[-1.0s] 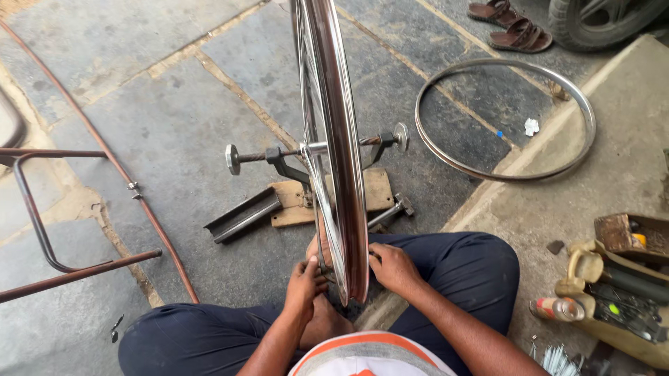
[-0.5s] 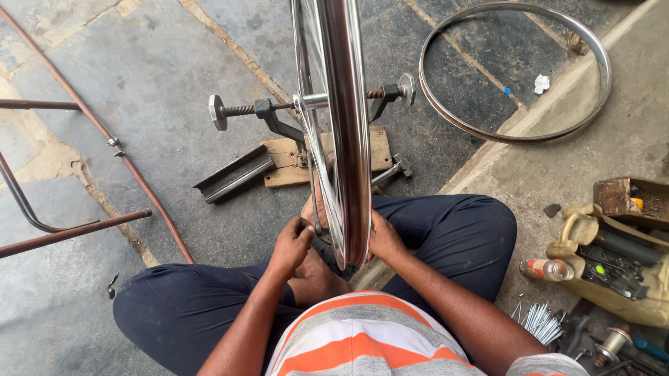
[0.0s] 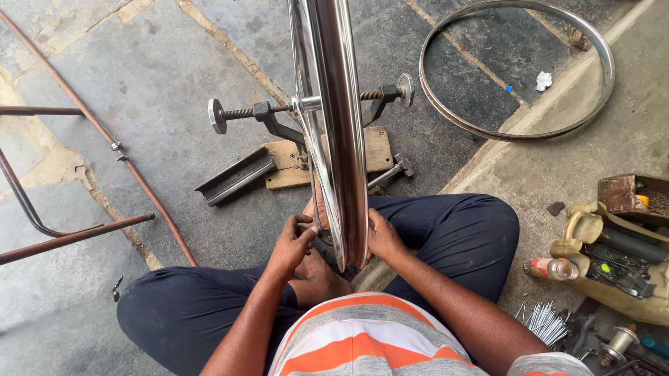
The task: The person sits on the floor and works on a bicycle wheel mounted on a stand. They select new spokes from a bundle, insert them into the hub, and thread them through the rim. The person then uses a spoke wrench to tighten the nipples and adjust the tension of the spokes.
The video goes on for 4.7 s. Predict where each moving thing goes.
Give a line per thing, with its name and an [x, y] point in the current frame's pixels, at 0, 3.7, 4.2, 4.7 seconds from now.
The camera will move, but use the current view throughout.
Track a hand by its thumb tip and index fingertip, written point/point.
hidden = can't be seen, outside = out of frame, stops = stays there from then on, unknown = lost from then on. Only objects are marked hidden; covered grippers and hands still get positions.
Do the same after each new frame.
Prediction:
right hand: [359, 223]/[359, 215] outside outside outside

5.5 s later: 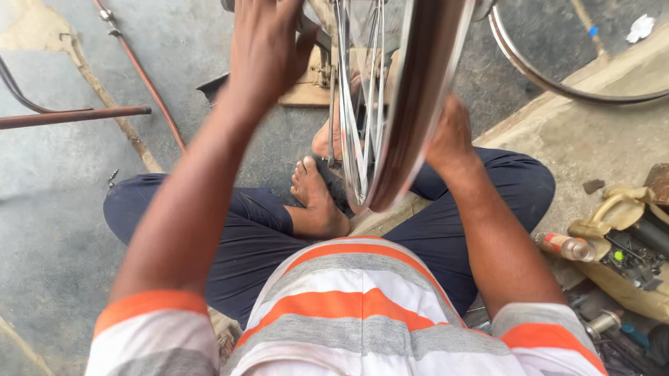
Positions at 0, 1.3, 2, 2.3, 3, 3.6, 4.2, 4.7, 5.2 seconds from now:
chrome spoked bicycle wheel: [402, 89] [423, 135] [416, 144] [417, 146] [271, 107] hidden hidden hidden [289, 87]
right hand: [401, 109]/[406, 95] [383, 151]/[382, 156] [382, 158]/[379, 157] [382, 163]/[377, 159] [392, 185]/[388, 173] [634, 365]/[648, 364] outside [633, 347]/[660, 344] [561, 267]/[585, 270]

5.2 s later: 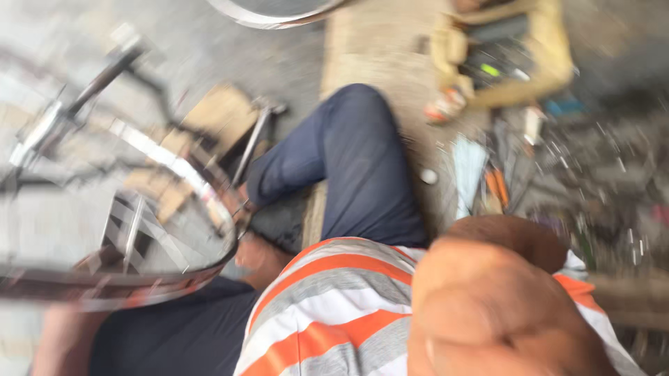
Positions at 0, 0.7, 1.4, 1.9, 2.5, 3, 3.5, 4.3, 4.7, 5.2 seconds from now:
chrome spoked bicycle wheel: [110, 188] [164, 163] [215, 159] [218, 164] [212, 170] [208, 169] [210, 169] [217, 165] [199, 172] [241, 154]
small metal spoke wrench: hidden hidden [199, 215] [202, 213] [205, 216] [199, 219] [197, 190] [204, 200] [195, 208] [209, 206]
left hand: [166, 258]/[162, 245] [201, 270]/[180, 257] [192, 277]/[172, 267] [194, 277]/[174, 268] [197, 277]/[177, 265] [198, 276]/[180, 265] [197, 276]/[179, 266] [197, 275]/[179, 264] [192, 280]/[173, 269] [173, 247]/[168, 239]
right hand: [311, 189]/[306, 186] [228, 121]/[226, 109] [201, 214]/[196, 207] [201, 213]/[195, 203] [212, 220]/[198, 213] [195, 235]/[195, 211] [202, 195]/[200, 185] [213, 200]/[201, 191] [198, 216]/[192, 203] [215, 207]/[206, 203]

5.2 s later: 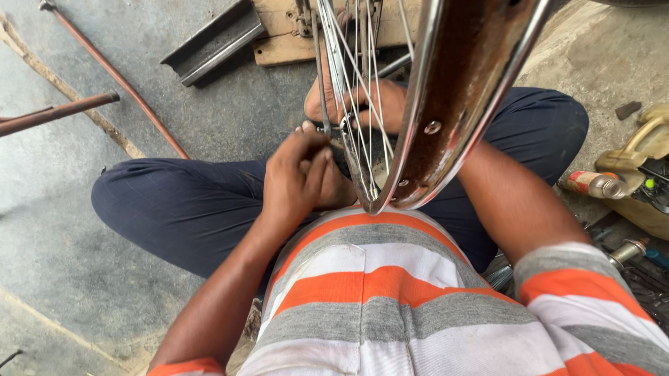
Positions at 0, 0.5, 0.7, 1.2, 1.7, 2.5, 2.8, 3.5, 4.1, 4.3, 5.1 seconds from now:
chrome spoked bicycle wheel: [418, 99] [412, 102] [405, 101] [410, 105] [420, 109] [422, 110] [424, 109] [415, 108] [422, 109] [427, 114] [425, 104]
small metal spoke wrench: [345, 123] [340, 127] [343, 140] [336, 133] [329, 126] [339, 123] [345, 137] [343, 130] [341, 124] [342, 127] [315, 81]
left hand: [327, 151]/[325, 140] [339, 134]/[354, 113] [343, 144]/[358, 135] [346, 132]/[344, 117] [334, 136]/[323, 116] [340, 133]/[343, 114] [344, 142]/[355, 139] [334, 113]/[339, 102] [342, 135]/[344, 130] [348, 136]/[354, 131] [325, 88]/[324, 71]
right hand: [352, 129]/[342, 117] [366, 156]/[363, 145] [365, 211]/[367, 194] [364, 196]/[370, 189] [364, 205]/[365, 191] [368, 212]/[370, 182] [373, 220]/[375, 184] [369, 205]/[379, 175] [382, 224]/[390, 188] [381, 228]/[393, 191] [365, 195]/[373, 165]

